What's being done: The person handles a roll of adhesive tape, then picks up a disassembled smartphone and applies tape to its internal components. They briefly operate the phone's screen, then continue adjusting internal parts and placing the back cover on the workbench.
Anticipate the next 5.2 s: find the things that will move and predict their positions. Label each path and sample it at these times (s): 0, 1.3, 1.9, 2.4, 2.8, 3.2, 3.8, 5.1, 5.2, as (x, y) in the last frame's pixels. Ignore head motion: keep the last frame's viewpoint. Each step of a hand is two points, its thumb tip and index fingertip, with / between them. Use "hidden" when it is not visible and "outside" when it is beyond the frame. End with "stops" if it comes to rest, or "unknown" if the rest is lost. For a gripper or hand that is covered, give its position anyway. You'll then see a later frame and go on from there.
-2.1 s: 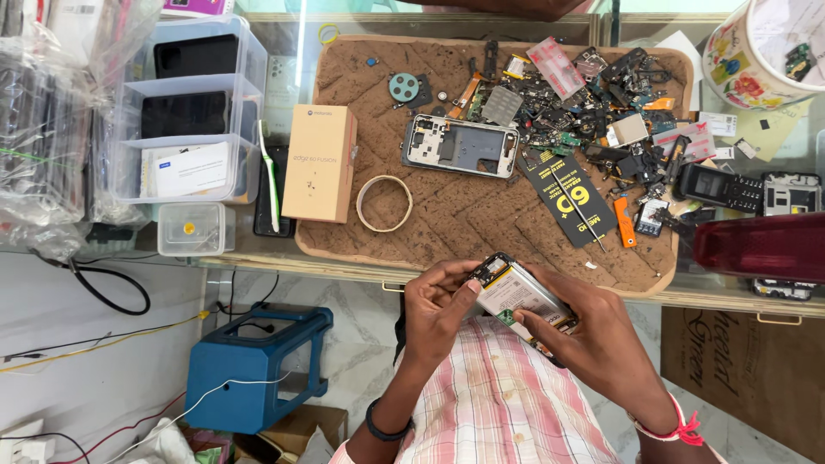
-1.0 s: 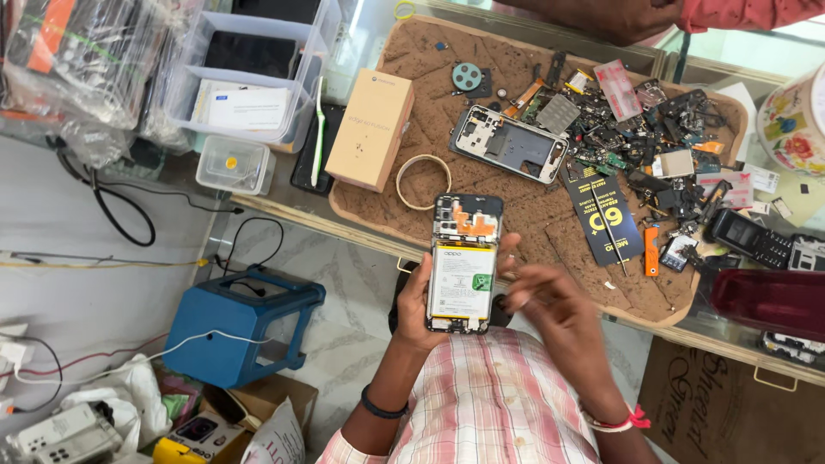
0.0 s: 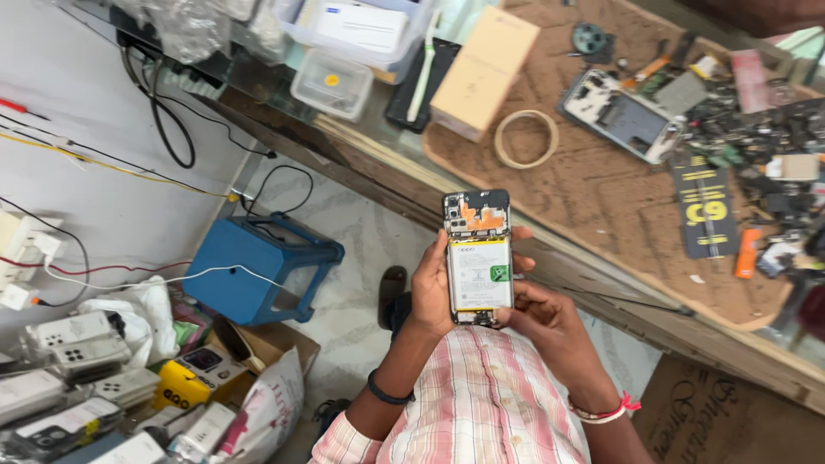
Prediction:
disassembled smartphone: (478, 258) (332, 205) (323, 227) (388, 270) (276, 255) (164, 251) (173, 261) (227, 207) (225, 206)
white charging cable: (193, 276) (193, 276) (193, 276) (183, 274) (208, 294) (187, 279) (160, 276) (172, 270) (172, 265)
left hand: (437, 226)/(503, 217) (329, 206)/(331, 176) (254, 268)/(256, 265) (244, 269)/(242, 266) (230, 233)/(238, 228) (158, 247)/(182, 241) (113, 201)/(132, 184) (172, 249)/(190, 249) (176, 249)/(193, 247)
right hand: (499, 316)/(488, 294) (323, 232)/(329, 204) (322, 237)/(327, 219) (379, 273)/(394, 255) (273, 259)/(279, 241) (162, 256)/(160, 242) (169, 267)/(168, 244) (204, 227)/(237, 198) (202, 227)/(236, 196)

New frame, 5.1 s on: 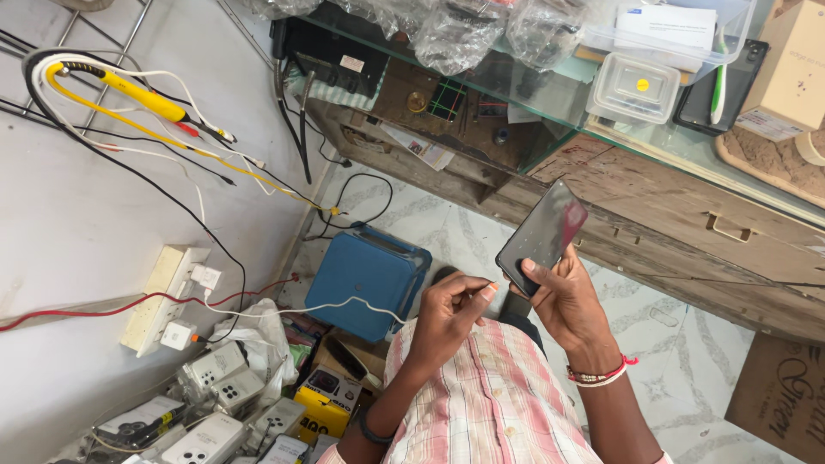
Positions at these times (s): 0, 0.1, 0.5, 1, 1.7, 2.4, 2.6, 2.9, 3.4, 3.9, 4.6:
disassembled smartphone: (543, 238) (542, 237) (548, 236) (556, 237) (555, 238) (510, 253) stops
left hand: (491, 290)/(496, 288) (495, 290)/(500, 286) (501, 285)/(505, 281) (501, 285)/(505, 281) (500, 285)/(502, 285) (473, 220)/(513, 226) (480, 221)/(511, 219) (480, 216)/(510, 213) (475, 216)/(510, 210) stops
right hand: (526, 264)/(538, 227) (525, 264)/(542, 224) (526, 263)/(548, 223) (525, 266)/(558, 223) (516, 268)/(554, 225) (509, 277)/(508, 237) (514, 288)/(507, 245) (504, 302)/(531, 224) (508, 284)/(544, 215) (499, 298)/(555, 216) (502, 308)/(554, 225)

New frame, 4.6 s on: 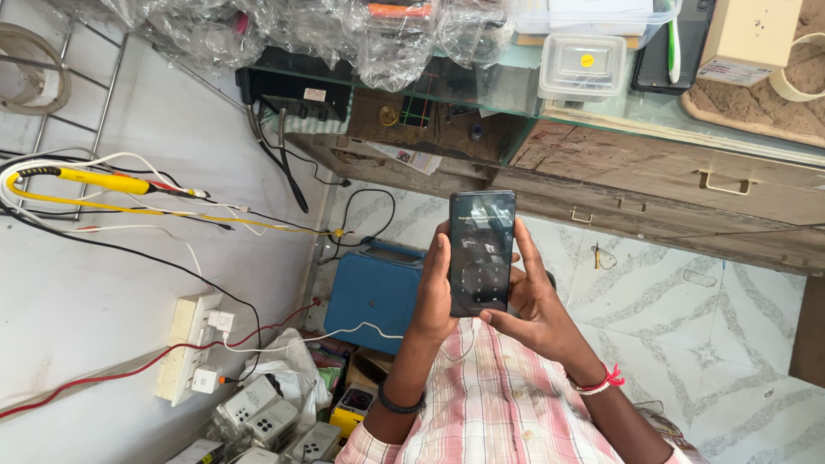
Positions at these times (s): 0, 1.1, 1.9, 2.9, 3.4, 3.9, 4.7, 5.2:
disassembled smartphone: (481, 254) (474, 257) (471, 273) (458, 237) (461, 235) (449, 232) (449, 235) (454, 240)
left hand: (437, 235)/(475, 217) (430, 238)/(471, 220) (434, 260)/(465, 240) (416, 222)/(455, 198) (414, 218)/(461, 200) (403, 216)/(451, 193) (403, 222)/(453, 194) (409, 227)/(459, 200)
right hand: (484, 315)/(521, 220) (486, 311)/(514, 225) (497, 289)/(529, 226) (487, 285)/(490, 256) (491, 282)/(493, 246) (473, 317)/(477, 287) (476, 323)/(480, 289) (532, 284)/(538, 254)

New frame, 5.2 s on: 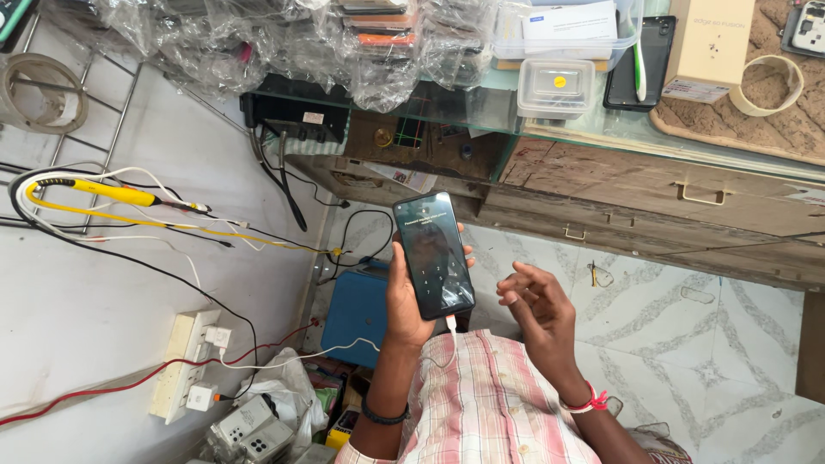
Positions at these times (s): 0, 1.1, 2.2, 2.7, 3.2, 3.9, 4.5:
disassembled smartphone: (433, 255) (415, 254) (303, 248) (369, 250) (454, 255) outside outside
white charging cable: (358, 339) (335, 349) (293, 366) (284, 315) outside stops
left hand: (390, 244)/(437, 218) (367, 254)/(420, 221) (260, 265)/(304, 216) (320, 252)/(373, 218) (406, 236)/(471, 227) outside outside
right hand: (509, 296)/(513, 266) (453, 310)/(445, 321) (438, 322)/(430, 324) (391, 284)/(380, 261) (482, 310)/(476, 295) outside/(818, 226) outside

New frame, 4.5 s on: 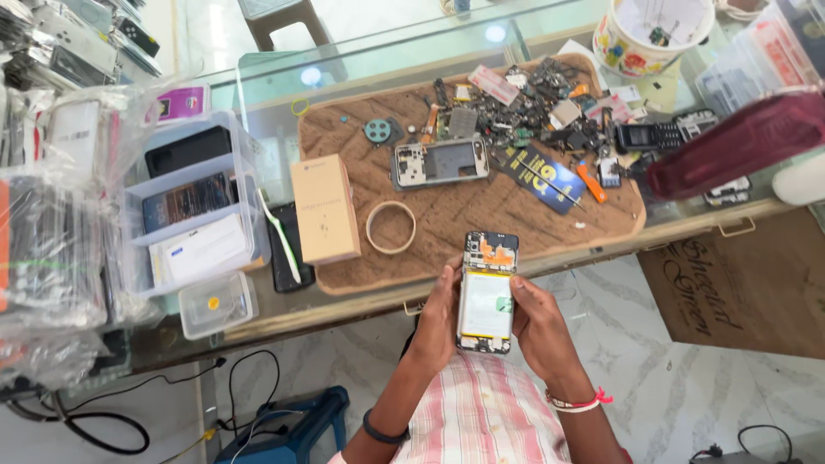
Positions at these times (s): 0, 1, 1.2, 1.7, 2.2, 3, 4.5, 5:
disassembled smartphone: (487, 293) (494, 208) (502, 207) (507, 207) (506, 207) (513, 210) (503, 220) (490, 227)
left hand: (448, 268)/(474, 252) (479, 184)/(469, 174) (490, 181)/(475, 171) (511, 183)/(485, 168) (502, 184)/(481, 167) (531, 193)/(493, 169) (503, 200)/(480, 172) (481, 222)/(463, 192)
right hand: (516, 281)/(489, 283) (544, 213)/(507, 209) (549, 217)/(515, 208) (546, 237)/(520, 212) (562, 227)/(524, 217) (555, 246)/(531, 227) (552, 254)/(528, 238) (539, 257)/(516, 241)

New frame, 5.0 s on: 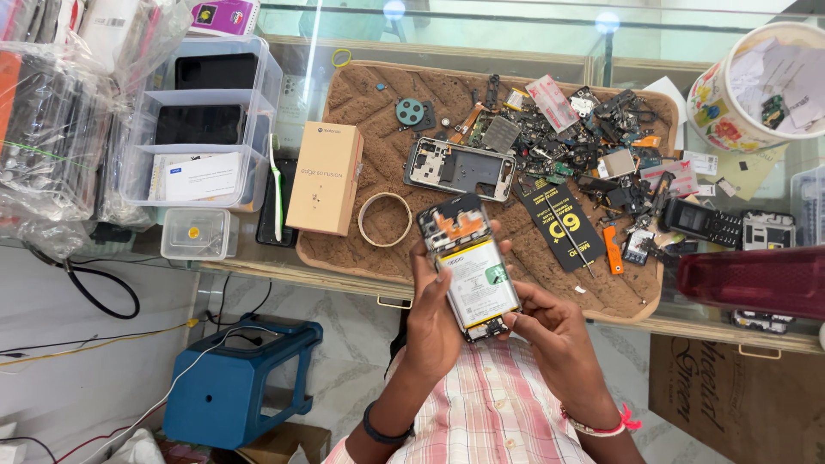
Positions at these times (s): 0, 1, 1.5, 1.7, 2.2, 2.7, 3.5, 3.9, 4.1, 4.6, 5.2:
silver phone housing frame: (460, 169) (460, 169) (460, 169) (460, 169) (460, 169) (453, 171) (453, 171) (468, 156) (472, 158) (448, 174) (437, 184)
left hand: (444, 273)/(446, 228) (421, 254)/(428, 275) (427, 249)/(414, 273) (428, 252)/(413, 274) (430, 253)/(412, 272) (418, 248)/(406, 271) (444, 227)/(434, 226) (436, 213)/(428, 212) (416, 208)/(410, 208) (365, 265)/(364, 262) (458, 368)/(460, 357)
right hand: (509, 316)/(496, 288) (484, 297)/(495, 237) (480, 300)/(493, 239) (481, 301)/(498, 237) (575, 278)/(569, 255) (485, 215)/(490, 151) (483, 212)/(487, 156) (494, 203)/(505, 149) (501, 202)/(511, 151) (476, 209)/(481, 159) (548, 209)/(557, 184)

